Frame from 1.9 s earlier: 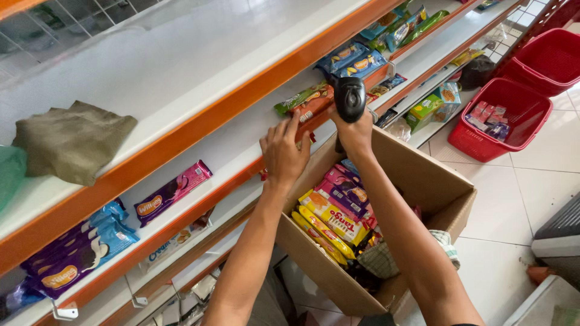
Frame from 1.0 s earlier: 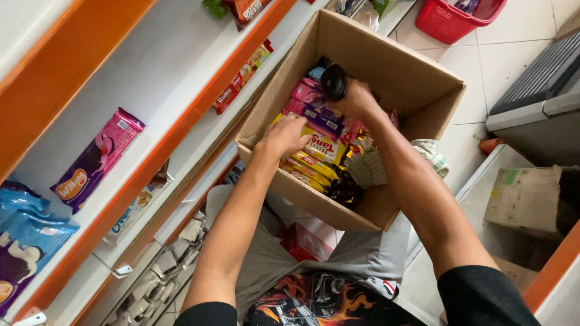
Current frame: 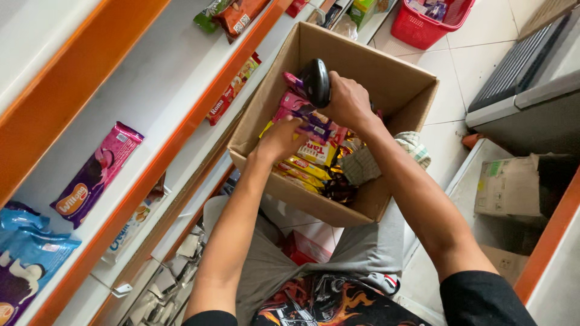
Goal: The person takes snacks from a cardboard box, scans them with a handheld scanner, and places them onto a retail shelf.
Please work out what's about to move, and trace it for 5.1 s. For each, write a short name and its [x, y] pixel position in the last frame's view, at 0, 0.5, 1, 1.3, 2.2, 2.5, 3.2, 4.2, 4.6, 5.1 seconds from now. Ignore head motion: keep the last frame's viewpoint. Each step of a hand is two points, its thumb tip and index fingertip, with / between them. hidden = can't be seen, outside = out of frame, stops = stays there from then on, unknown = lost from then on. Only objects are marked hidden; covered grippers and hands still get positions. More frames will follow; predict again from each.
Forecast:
black handheld barcode scanner: [316, 82] [372, 102] [376, 112] [377, 112] [338, 131] [340, 131] [333, 116] [192, 183] [170, 152] [127, 178]
pink and purple cookie pack: [301, 89] [310, 107] [313, 120] [312, 118] [294, 111] [294, 111] [299, 162] [128, 222] [116, 203] [87, 195]
left hand: [309, 136]/[304, 126] [304, 111]/[308, 110] [316, 124]/[312, 113] [311, 121]/[309, 113] [302, 120]/[298, 109] [302, 121]/[295, 109] [300, 169]/[301, 159] [86, 256]/[76, 258] [96, 249]/[83, 248] [107, 248]/[64, 242]
right hand: [317, 107]/[331, 87] [346, 120]/[352, 109] [348, 123]/[352, 121] [349, 125]/[353, 122] [321, 150]/[326, 143] [321, 150]/[326, 143] [305, 142]/[311, 118] [183, 211]/[182, 199] [151, 180]/[152, 166] [121, 200]/[121, 183]

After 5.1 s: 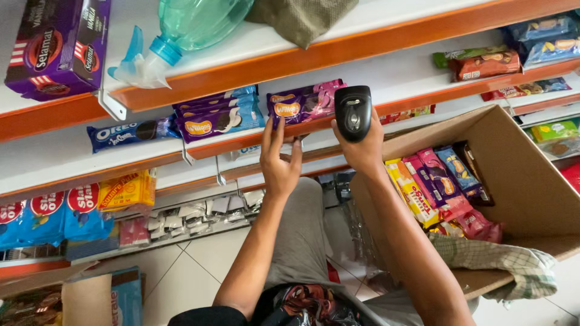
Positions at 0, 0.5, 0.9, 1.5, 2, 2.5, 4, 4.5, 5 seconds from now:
black handheld barcode scanner: [353, 113] [340, 125] [414, 142] [473, 160] [440, 181] [441, 178] [483, 220] [477, 217] [473, 215]
pink and purple cookie pack: [306, 106] [311, 96] [318, 94] stops
pink and purple cookie pack: [423, 179] [423, 179] [423, 179] [423, 179] [427, 168] [429, 163] [443, 169] [448, 170] [450, 171]
left hand: [297, 143]/[282, 119] [316, 144]/[300, 115] [380, 150]/[381, 133] [434, 193]/[429, 176] [435, 197]/[433, 179] [448, 185]/[431, 180] [454, 173]/[450, 169] [460, 174]/[460, 165] [461, 175]/[462, 166]
right hand: [335, 123]/[346, 113] [340, 132]/[345, 104] [396, 150]/[406, 137] [455, 173]/[471, 168] [428, 200]/[443, 187] [429, 198]/[439, 192] [455, 213]/[462, 218] [452, 212]/[461, 211] [448, 212]/[458, 211]

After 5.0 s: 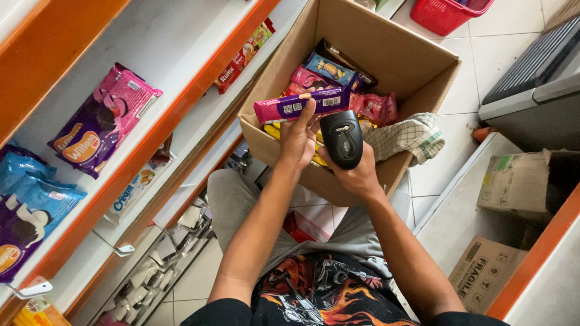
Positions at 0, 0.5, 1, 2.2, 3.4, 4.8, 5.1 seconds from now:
black handheld barcode scanner: [342, 139] [342, 136] [342, 136] [233, 156] [139, 146] [325, 94] [322, 89]
pink and purple cookie pack: [302, 105] [303, 104] [298, 106] [160, 191] [80, 147] [83, 134] [83, 134]
left hand: [311, 105]/[310, 91] [312, 104]/[312, 91] [308, 107]/[307, 94] [116, 205]/[96, 201] [120, 189]/[73, 183] [310, 133]/[301, 111] [310, 131]/[300, 104]
right hand: [320, 152]/[329, 142] [321, 151]/[329, 142] [320, 150]/[329, 142] [228, 163]/[216, 152] [143, 160]/[122, 133] [325, 106]/[336, 90] [321, 114]/[337, 91]

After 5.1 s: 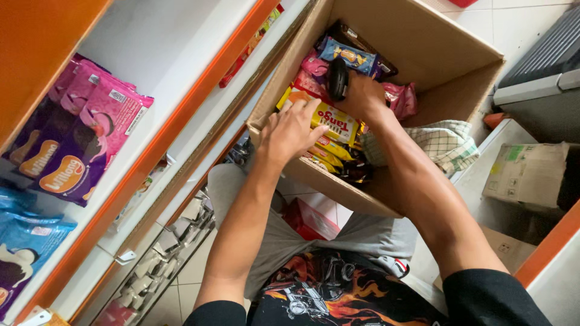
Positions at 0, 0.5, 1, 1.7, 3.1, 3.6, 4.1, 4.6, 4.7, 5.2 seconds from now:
black handheld barcode scanner: [337, 79] [347, 68] [366, 46] [353, 93] [282, 192] [271, 165] [239, 164] [194, 144] [182, 139] [149, 154]
pink and purple cookie pack: [317, 70] [322, 104] [315, 93] [266, 133] [218, 179] [235, 210] [191, 204] [126, 181] [115, 173] [92, 156]
left hand: [325, 130]/[315, 99] [314, 113]/[301, 104] [316, 120]/[308, 95] [253, 149]/[240, 122] [240, 175]/[220, 161] [236, 212]/[226, 202] [150, 222]/[132, 210] [91, 228]/[76, 225] [90, 224]/[67, 229] [107, 223]/[67, 223]
right hand: [335, 106]/[354, 82] [341, 94]/[342, 89] [342, 79]/[350, 63] [318, 127]/[331, 106] [265, 217]/[270, 208] [247, 193]/[252, 165] [230, 189]/[226, 171] [172, 174]/[176, 156] [165, 170]/[166, 148] [145, 174]/[135, 149]

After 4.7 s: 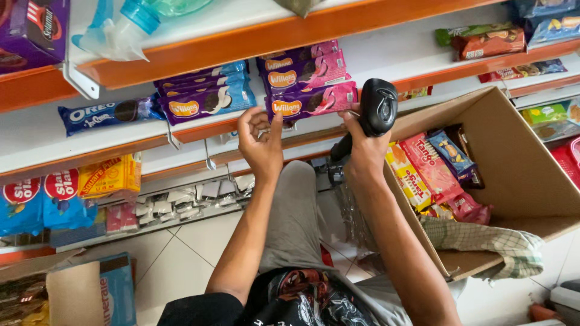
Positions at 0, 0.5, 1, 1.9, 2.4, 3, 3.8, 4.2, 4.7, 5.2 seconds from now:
black handheld barcode scanner: [377, 108] [350, 103] [372, 112] [464, 156] [468, 160] [482, 150] [516, 163] [523, 185] [522, 186] [493, 198]
pink and purple cookie pack: [313, 101] [315, 83] stops
small blue snack pack: [450, 152] [450, 152] [450, 152] [450, 152] [459, 143] [456, 163] [457, 146] [473, 149] [466, 153] [457, 150]
left hand: [279, 116]/[263, 110] [290, 123]/[278, 105] [347, 124]/[344, 104] [432, 187]/[433, 172] [436, 190]/[436, 174] [437, 178]/[460, 142] [456, 151]/[454, 142] [468, 159]/[466, 143] [469, 177]/[468, 167] [469, 171]/[472, 154]
right hand: [347, 119]/[360, 107] [333, 113]/[347, 94] [353, 126]/[372, 102] [450, 172]/[475, 158] [455, 175]/[475, 165] [466, 176]/[471, 164] [483, 165]/[486, 165] [489, 178]/[495, 182] [488, 178]/[493, 182] [460, 199]/[466, 201]

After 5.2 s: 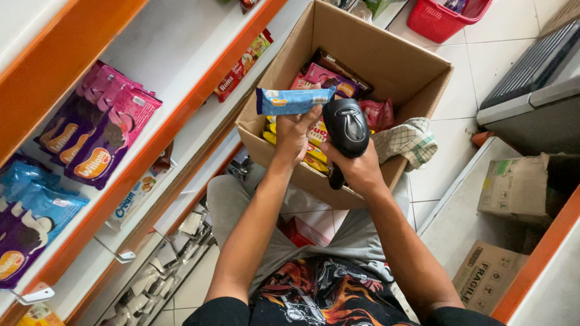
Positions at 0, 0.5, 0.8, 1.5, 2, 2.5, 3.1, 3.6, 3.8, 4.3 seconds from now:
black handheld barcode scanner: [346, 128] [336, 137] [336, 137] [365, 128] [398, 107] [393, 118] [424, 86] [424, 22] outside outside
small blue snack pack: [295, 101] [295, 103] [297, 103] [306, 108] [334, 112] [323, 108] [356, 120] [350, 39] [344, 7] outside
left hand: [320, 109]/[314, 89] [318, 112]/[306, 89] [320, 112]/[308, 91] [330, 113]/[320, 94] [323, 122]/[323, 96] [340, 127]/[320, 95] [355, 152]/[349, 106] [336, 65]/[306, 49] [330, 34]/[298, 17] [328, 8]/outside
right hand: [322, 148]/[329, 145] [315, 159]/[322, 158] [315, 159]/[321, 158] [343, 142]/[346, 128] [367, 126]/[374, 107] [355, 140]/[365, 118] [384, 102]/[398, 86] [385, 41]/[394, 36] [377, 10]/[386, 4] outside

